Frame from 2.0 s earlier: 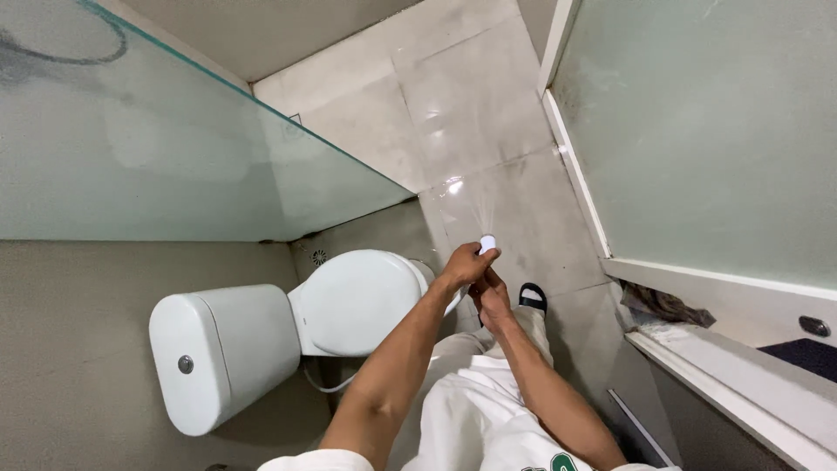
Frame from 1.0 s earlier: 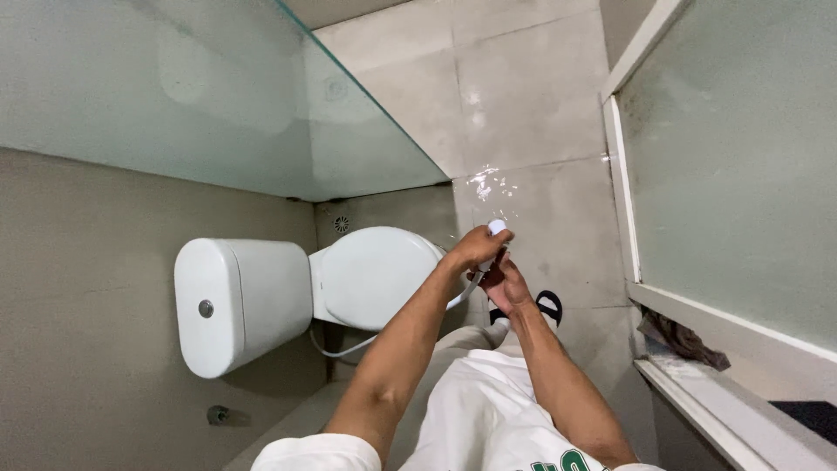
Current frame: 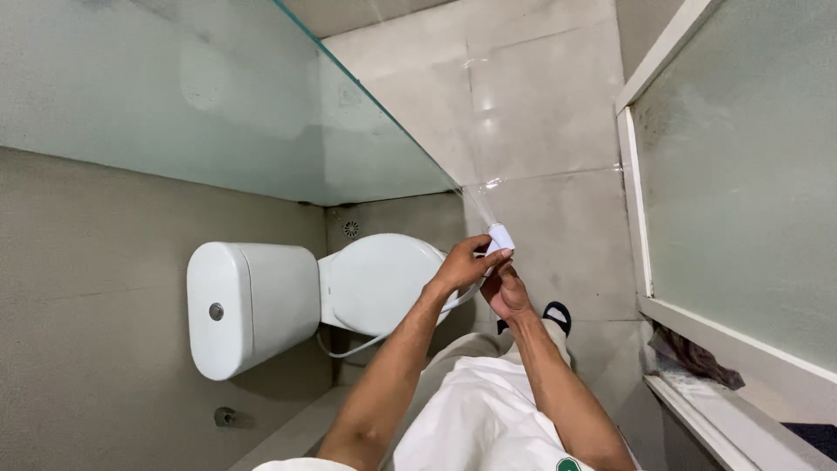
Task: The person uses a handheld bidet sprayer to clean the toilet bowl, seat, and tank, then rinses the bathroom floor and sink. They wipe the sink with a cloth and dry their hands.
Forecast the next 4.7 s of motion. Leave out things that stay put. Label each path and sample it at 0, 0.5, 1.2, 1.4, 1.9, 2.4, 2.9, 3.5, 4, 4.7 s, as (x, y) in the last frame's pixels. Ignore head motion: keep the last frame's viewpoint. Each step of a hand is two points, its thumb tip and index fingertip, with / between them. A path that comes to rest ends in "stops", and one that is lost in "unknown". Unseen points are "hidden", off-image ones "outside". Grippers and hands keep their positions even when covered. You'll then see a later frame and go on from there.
white handheld bidet sprayer: (500, 242) (537, 259) (560, 315) (558, 320) (575, 331) (568, 309) (557, 315) (529, 255) (519, 208) (504, 177)
left hand: (511, 256)/(500, 251) (501, 278)/(495, 263) (493, 326)/(495, 309) (499, 325)/(501, 308) (505, 331)/(510, 316) (499, 334)/(501, 320) (499, 307)/(504, 291) (495, 274)/(496, 269) (498, 244)/(497, 244) (486, 205)/(483, 200)
right hand: (510, 258)/(491, 256) (552, 268)/(527, 259) (568, 332)/(551, 303) (568, 338)/(547, 313) (583, 348)/(571, 318) (575, 324)/(563, 298) (560, 333)/(548, 309) (541, 265)/(519, 251) (530, 205)/(512, 199) (512, 182)/(496, 179)

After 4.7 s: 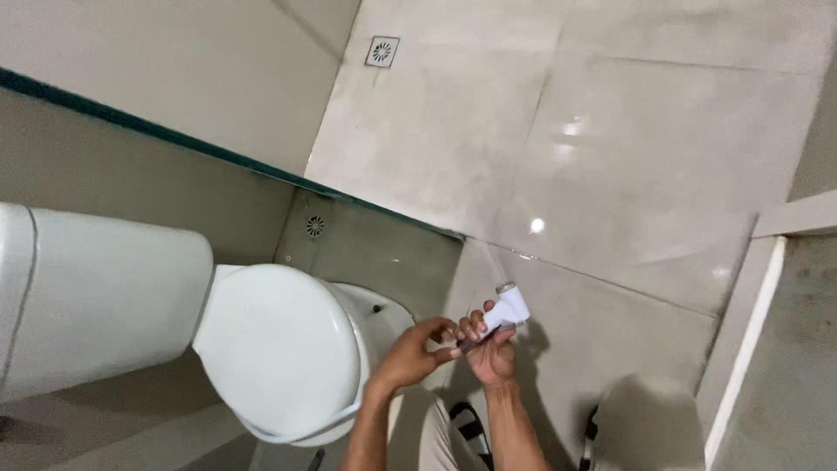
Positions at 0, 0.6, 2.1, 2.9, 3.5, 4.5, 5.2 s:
white handheld bidet sprayer: (502, 313) (485, 301) (502, 331) (514, 350) (533, 301) (433, 361) (379, 395)
left hand: (451, 357)/(452, 340) (381, 327)/(357, 308) (454, 291)/(455, 268) (473, 372)/(454, 311) (540, 300)/(527, 268) (418, 404)/(412, 372) (386, 425)/(392, 401)
right hand: (512, 334)/(489, 309) (493, 321)/(471, 295) (516, 355)/(486, 319) (505, 380)/(490, 338) (554, 301)/(529, 288) (446, 379)/(423, 363) (386, 405)/(383, 399)

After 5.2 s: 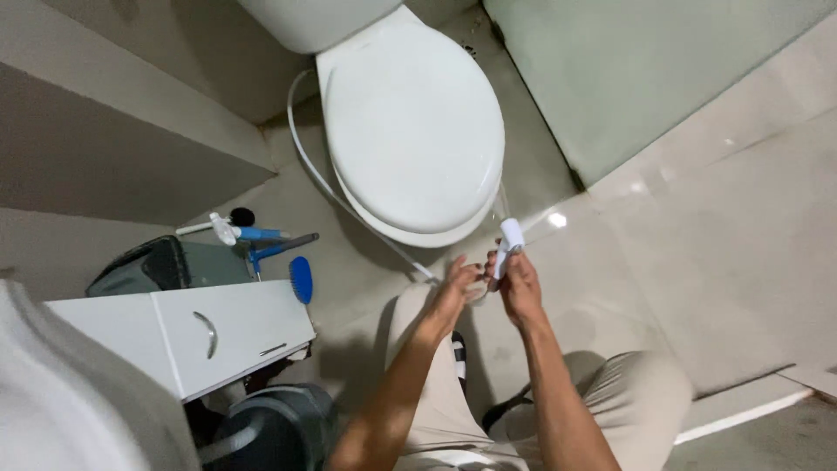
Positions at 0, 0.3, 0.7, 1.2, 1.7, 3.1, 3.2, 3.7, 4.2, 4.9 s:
white handheld bidet sprayer: (509, 242) (450, 252) (423, 241) (404, 216) (435, 216) (431, 192) (428, 188) (403, 94) (400, 57) (391, 65)
left hand: (468, 267)/(468, 254) (437, 227)/(447, 225) (402, 220)/(401, 213) (369, 258)/(378, 248) (429, 205)/(431, 197) (432, 158)/(447, 160) (424, 150)/(439, 152) outside outside outside
right hand: (514, 256)/(498, 247) (452, 265)/(445, 256) (423, 255)/(422, 240) (411, 233)/(410, 214) (437, 228)/(439, 219) (435, 206)/(436, 201) (430, 198)/(431, 194) (414, 96)/(404, 112) (410, 54)/(400, 79) (402, 65)/(392, 85)

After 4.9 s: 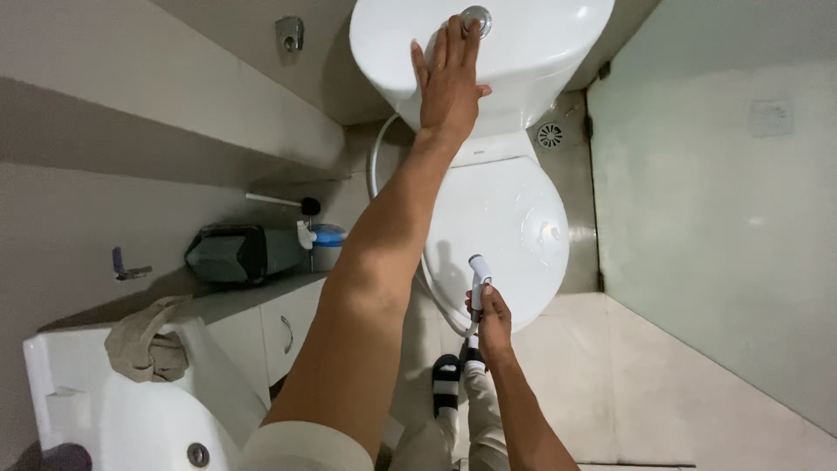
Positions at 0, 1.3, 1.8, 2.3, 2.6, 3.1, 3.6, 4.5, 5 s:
white handheld bidet sprayer: (480, 276) (498, 275) (432, 344) (296, 343) (278, 344) (391, 366) outside outside outside
left hand: (483, 86)/(471, 24) (493, 220)/(509, 228) (434, 232)/(440, 228) (302, 213)/(303, 201) (317, 209)/(320, 204) (397, 290)/(404, 258) outside outside outside
right hand: (489, 288)/(473, 287) (504, 292)/(493, 283) (432, 369)/(436, 339) (304, 378)/(317, 336) (280, 363)/(296, 331) (383, 405)/(391, 374) outside outside outside

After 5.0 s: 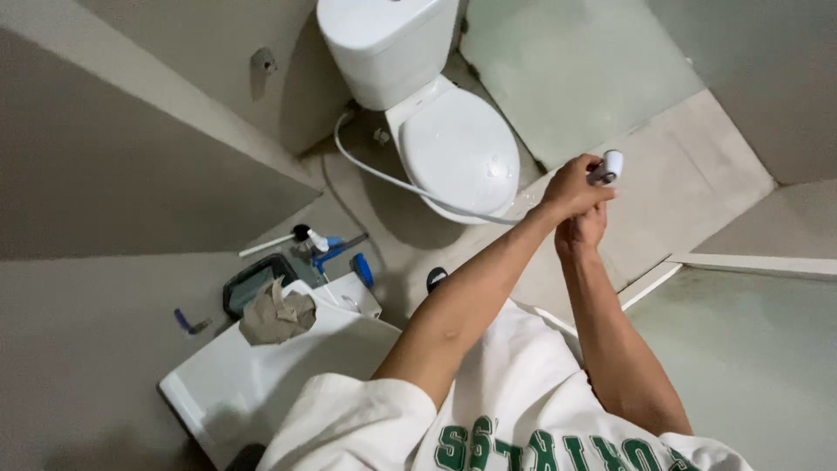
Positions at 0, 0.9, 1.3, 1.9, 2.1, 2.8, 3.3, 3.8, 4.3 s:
white handheld bidet sprayer: (607, 169) (560, 167) (510, 161) (403, 191) (384, 239) (400, 377) (392, 398) (409, 381) (413, 368)
left hand: (612, 194)/(599, 164) (563, 126)/(545, 132) (499, 124)/(485, 119) (364, 181)/(363, 166) (346, 222)/(344, 210) (365, 374)/(360, 373) (378, 406)/(366, 409) (382, 402)/(368, 425) (377, 387)/(366, 413)
right hand: (563, 194)/(575, 177) (543, 184)/(555, 169) (502, 178)/(506, 165) (413, 207)/(404, 195) (397, 250)/(387, 250) (410, 381)/(395, 371) (399, 397)/(388, 393) (415, 372)/(402, 378) (423, 363)/(405, 365)

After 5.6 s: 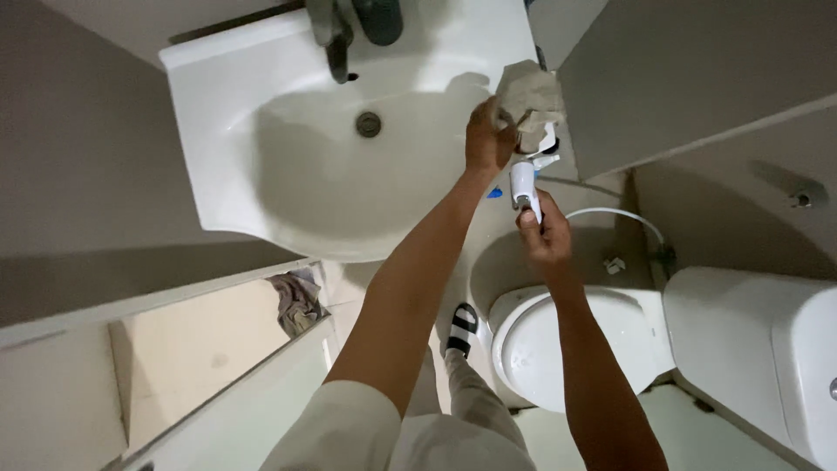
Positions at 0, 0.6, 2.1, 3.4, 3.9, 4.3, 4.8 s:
white handheld bidet sprayer: (524, 190) (533, 164) (581, 244) (467, 156) (431, 161) (424, 201) (404, 282)
white soap bar: (464, 29) (464, 29) outside hidden hidden hidden hidden
left hand: (513, 127)/(497, 99) (485, 42)/(447, 7) (793, 256)/outside (445, 103)/(454, 90) (399, 80)/(418, 65) (370, 101)/(393, 86) (361, 165)/(376, 153)
right hand: (533, 210)/(516, 199) (536, 187)/(525, 174) (579, 282)/(581, 271) (470, 179)/(464, 159) (432, 183)/(430, 161) (425, 223)/(425, 194) (412, 297)/(405, 270)

